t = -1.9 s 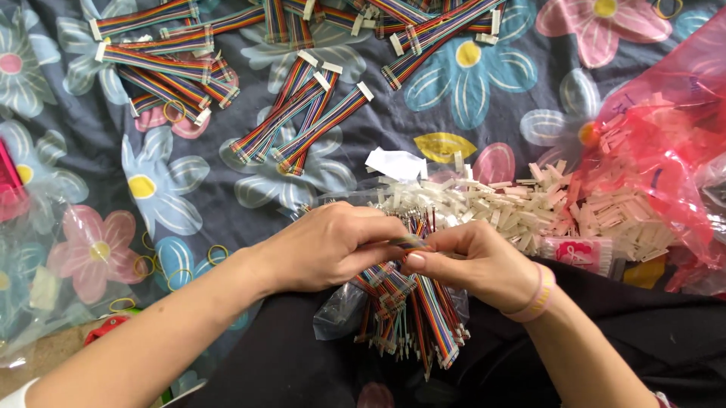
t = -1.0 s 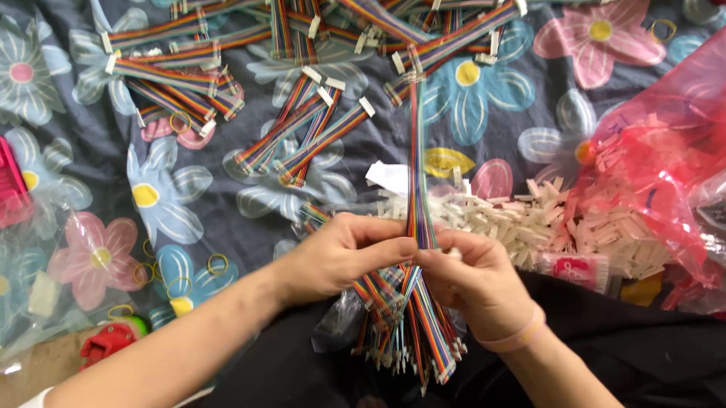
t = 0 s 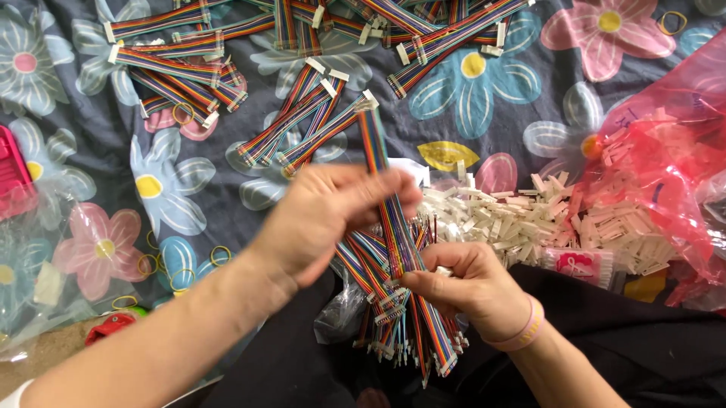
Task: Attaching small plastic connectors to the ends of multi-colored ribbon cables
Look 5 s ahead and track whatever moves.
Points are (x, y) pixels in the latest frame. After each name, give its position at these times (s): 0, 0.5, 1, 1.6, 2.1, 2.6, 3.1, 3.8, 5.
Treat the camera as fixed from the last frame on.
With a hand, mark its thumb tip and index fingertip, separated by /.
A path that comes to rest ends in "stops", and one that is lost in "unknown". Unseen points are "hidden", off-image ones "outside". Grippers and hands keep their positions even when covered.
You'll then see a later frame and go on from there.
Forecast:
rainbow ribbon cable: (386, 193) (389, 293) (394, 295) (392, 287) (402, 290) (359, 228) (354, 270) (330, 278) (322, 283)
white plastic connector: hidden hidden hidden hidden hidden (456, 223) (433, 247) (422, 261) (415, 270)
handful of white plastic connectors: (442, 272) hidden hidden hidden hidden (471, 258) (459, 277) (469, 285) (457, 266)
left hand: (399, 177)/(411, 184) (441, 252)/(401, 277) (442, 265)/(388, 276) (438, 258)/(411, 283) (441, 255)/(446, 272) (407, 213)/(415, 226) (417, 265)/(417, 281) (404, 278)/(396, 295) (397, 284)/(389, 298)
right hand: (406, 278)/(428, 294) (458, 215)/(480, 274) (442, 234)/(430, 245) (439, 231)/(432, 243) (442, 229)/(431, 234) (452, 237)/(437, 228) (435, 249)/(418, 231) (430, 269)/(410, 261) (423, 280)/(403, 260)

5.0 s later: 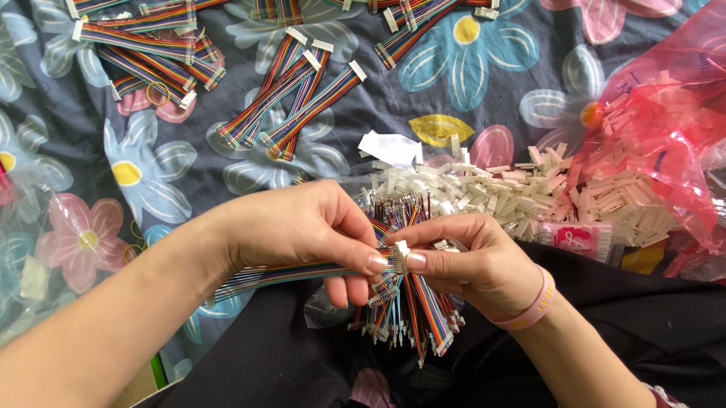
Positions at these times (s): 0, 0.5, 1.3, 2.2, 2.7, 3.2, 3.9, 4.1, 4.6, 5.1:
rainbow ribbon cable: (304, 272) (301, 280) (295, 279) (325, 250) (320, 76) stops
rainbow ribbon cable: hidden hidden hidden hidden hidden (378, 247) (391, 163) (367, 172) (367, 218) (387, 281)
white plastic connector: (402, 254) (395, 254) (385, 259) (397, 237) (338, 17) stops
handful of white plastic connectors: (447, 248) (437, 244) (423, 261) (430, 242) hidden hidden (439, 254) (438, 257) hidden hidden
left hand: (382, 270)/(375, 284) (384, 278)/(376, 290) (374, 271)/(353, 297) (377, 254)/(369, 278) (354, 226)/(359, 218) (340, 221)/(343, 214) (414, 231)/(428, 221) (388, 187)/(405, 187) (376, 166)/(394, 172) (438, 257)/(427, 275)
right hand: (411, 263)/(391, 244) (400, 257)/(390, 250) (382, 267)/(382, 257) (398, 245)/(395, 236) (438, 199)/(420, 197) (416, 272)/(410, 299) (395, 253)/(382, 249) (391, 256)/(398, 278) (401, 300)/(380, 297) (439, 216)/(429, 237)

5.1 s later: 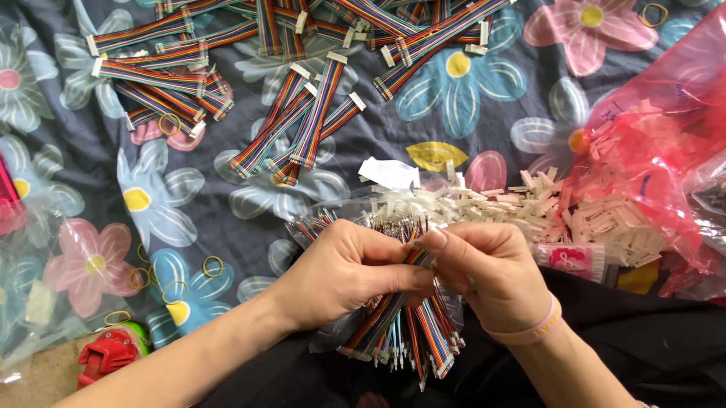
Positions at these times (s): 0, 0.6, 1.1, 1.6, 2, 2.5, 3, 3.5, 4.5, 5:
rainbow ribbon cable: (383, 304) (381, 300) (383, 300) (372, 291) (344, 251) (354, 265) (331, 282) (311, 288) (306, 301) (304, 303)
white plastic connector: hidden hidden hidden hidden (431, 232) (424, 250) (416, 269) (407, 265) (396, 275) (389, 270)
handful of white plastic connectors: hidden hidden hidden (464, 253) (457, 257) (445, 280) (449, 261) (446, 262) (444, 265) (432, 274)
left hand: (431, 280)/(421, 297) (428, 277)/(430, 288) (426, 275)/(406, 299) (425, 240)/(426, 258) (401, 236)/(400, 254) (411, 262)/(416, 275) (398, 278)/(395, 297) (386, 289)/(378, 305) (384, 299)/(375, 309) (381, 288)/(369, 304)
right hand: (432, 240)/(423, 260) (421, 241)/(404, 251) (437, 228)/(466, 282) (455, 203)/(435, 235) (437, 234)/(433, 225) (421, 261)/(411, 261) (415, 271)/(398, 259) (417, 275)/(399, 262) (402, 278)/(394, 265) (389, 276)/(385, 269)

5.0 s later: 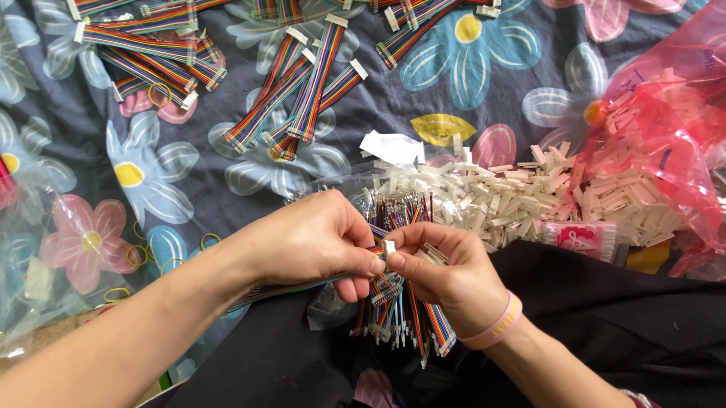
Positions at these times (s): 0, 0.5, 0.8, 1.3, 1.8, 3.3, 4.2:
rainbow ribbon cable: (301, 284) (301, 275) (314, 255) (314, 246) (314, 230) (333, 47) (333, 47)
rainbow ribbon cable: hidden hidden hidden hidden hidden (390, 151) (364, 171)
white plastic connector: (389, 250) (390, 254) (397, 239) (399, 235) (402, 222) hidden hidden
handful of white plastic connectors: (434, 255) (433, 261) (439, 244) (440, 241) (444, 228) hidden hidden
left hand: (381, 269)/(368, 286) (372, 266)/(355, 293) (383, 253)/(368, 274) (384, 241)/(375, 263) (389, 224)/(374, 245) (366, 187)/(397, 183) (394, 189)/(404, 183)
right hand: (389, 256)/(385, 250) (386, 261)/(387, 253) (398, 245)/(396, 232) (395, 237)/(398, 229) (398, 224)/(400, 217) (415, 234)/(435, 252) (392, 241)/(408, 268)

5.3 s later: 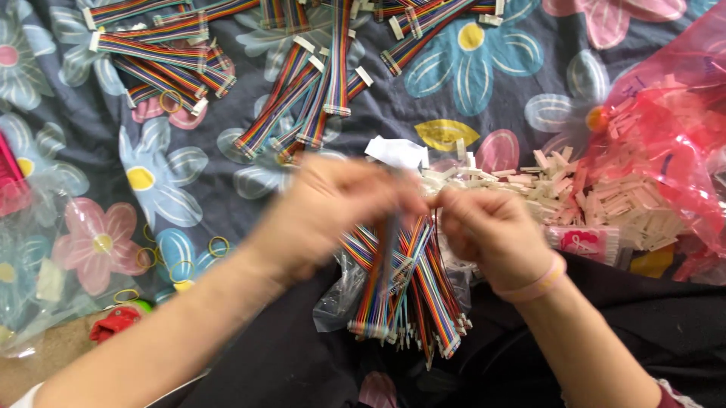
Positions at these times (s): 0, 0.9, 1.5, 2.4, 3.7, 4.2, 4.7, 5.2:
rainbow ribbon cable: (383, 255) (386, 285) (391, 290) (369, 234) (320, 258) (318, 261) (314, 265) (312, 269)
white plastic connector: hidden hidden hidden (433, 203) (412, 241) (408, 239) (403, 239) (399, 245)
handful of white plastic connectors: hidden hidden hidden (452, 207) (449, 249) (452, 245) (450, 238) (444, 240)
left hand: (414, 197)/(419, 205) (437, 244)/(428, 263) (438, 243)/(441, 261) (419, 227)/(418, 247) (395, 254)/(385, 268) (394, 257)/(382, 268) (391, 261)/(385, 266) (389, 269)/(381, 275)
right hand: (448, 194)/(430, 213) (435, 213)/(429, 224) (428, 214)/(420, 219) (426, 213)/(414, 200) (421, 251)/(398, 229) (416, 246)/(406, 234) (408, 244)/(399, 236) (407, 248)/(397, 236)

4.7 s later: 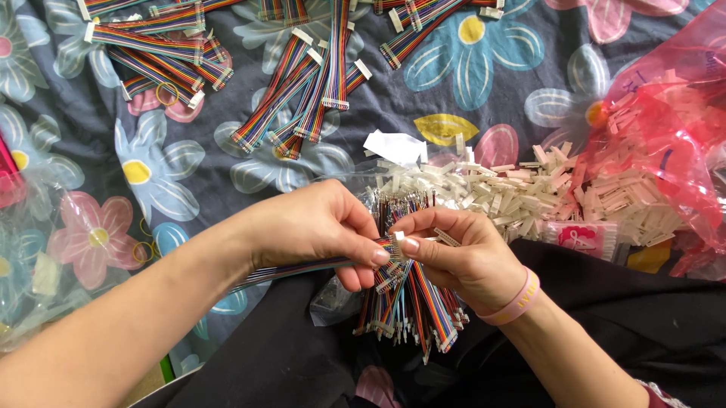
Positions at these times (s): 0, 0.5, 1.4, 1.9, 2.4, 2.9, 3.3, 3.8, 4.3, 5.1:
rainbow ribbon cable: (309, 266) (306, 270) (306, 272) (312, 258) (320, 246) (311, 73) (314, 38) stops
rainbow ribbon cable: hidden hidden hidden hidden hidden hidden (364, 245) (372, 243) (384, 222) (371, 157)
handful of white plastic connectors: (446, 239) (440, 241) (435, 245) (436, 240) (443, 238) (436, 246) (432, 252) (427, 258) hidden hidden
left hand: (387, 263)/(380, 268) (384, 270)/(376, 277) (380, 259)/(370, 283) (389, 253)/(373, 276) (387, 241)/(372, 260) (322, 108)/(322, 51) (360, 228)/(364, 223) (363, 247)/(387, 224) (369, 211)/(380, 166) (397, 179)/(408, 176)
right hand: (403, 245)/(394, 237) (402, 249)/(393, 237) (392, 250)/(392, 242) (394, 243)/(394, 233) (401, 236)/(400, 227) (431, 204)/(429, 206) (402, 254)/(406, 252) (385, 269)/(396, 257) (448, 248)/(452, 272) (392, 240)/(409, 275)

